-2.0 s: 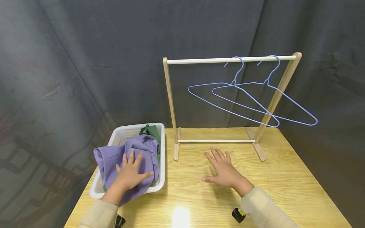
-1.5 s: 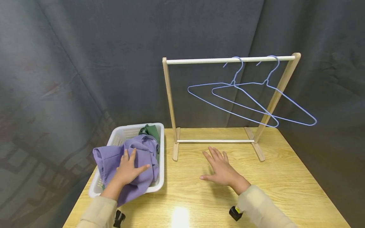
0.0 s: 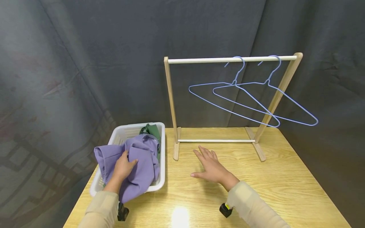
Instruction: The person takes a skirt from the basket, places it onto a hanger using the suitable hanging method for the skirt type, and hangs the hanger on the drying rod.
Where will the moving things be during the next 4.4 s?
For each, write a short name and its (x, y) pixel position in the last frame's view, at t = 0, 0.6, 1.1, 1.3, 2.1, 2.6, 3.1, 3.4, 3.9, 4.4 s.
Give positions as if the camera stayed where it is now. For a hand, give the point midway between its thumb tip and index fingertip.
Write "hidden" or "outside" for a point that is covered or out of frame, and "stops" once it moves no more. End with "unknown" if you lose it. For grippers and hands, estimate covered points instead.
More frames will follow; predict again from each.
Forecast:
purple skirt: (138, 166) (137, 165) (137, 164) (137, 164) (136, 162) (136, 161) (135, 163) (137, 162) (148, 159) (154, 159)
left hand: (131, 156) (132, 157) (133, 158) (132, 158) (130, 152) (134, 148) (135, 143) (137, 142) (140, 139) (142, 139)

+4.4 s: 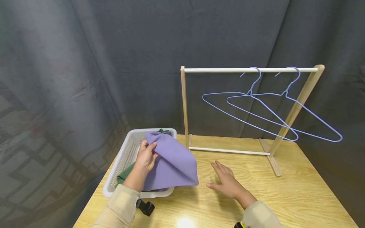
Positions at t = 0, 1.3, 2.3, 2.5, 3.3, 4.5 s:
purple skirt: (169, 163) (177, 161) (182, 160) (183, 159) (190, 156) (195, 153)
left hand: (155, 143) (165, 142) (168, 138) (168, 140) (172, 136) (174, 132)

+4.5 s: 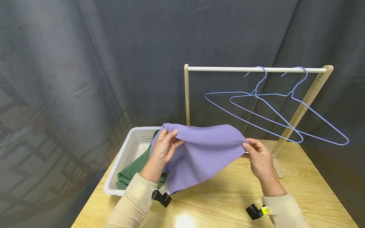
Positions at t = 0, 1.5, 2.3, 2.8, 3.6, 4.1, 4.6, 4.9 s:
purple skirt: (198, 153) (204, 167) (200, 173) (200, 175) (199, 178) (199, 178) (201, 178) (202, 179)
left hand: (177, 131) (186, 147) (182, 154) (183, 159) (178, 159) (168, 168) stops
right hand: (248, 144) (258, 150) (245, 159) (244, 164) (245, 168) (247, 170) (253, 173) (256, 174)

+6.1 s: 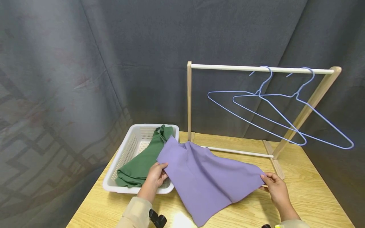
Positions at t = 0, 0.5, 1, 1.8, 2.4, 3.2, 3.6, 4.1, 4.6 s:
purple skirt: (206, 179) (209, 179) (211, 179) (211, 180) (211, 181) (214, 181) (217, 179) (220, 180) (221, 180)
left hand: (168, 164) (170, 165) (175, 164) (176, 164) (176, 164) (171, 158) stops
right hand: (266, 177) (269, 178) (271, 180) (264, 187) (246, 196) (252, 194) (262, 191) (269, 192) (264, 187)

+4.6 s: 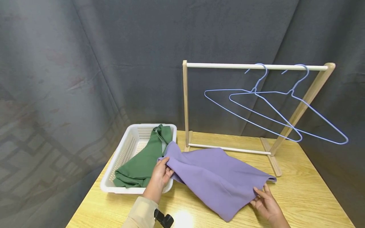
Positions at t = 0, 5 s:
purple skirt: (219, 179) (228, 177)
left hand: (170, 158) (179, 161)
right hand: (261, 184) (274, 181)

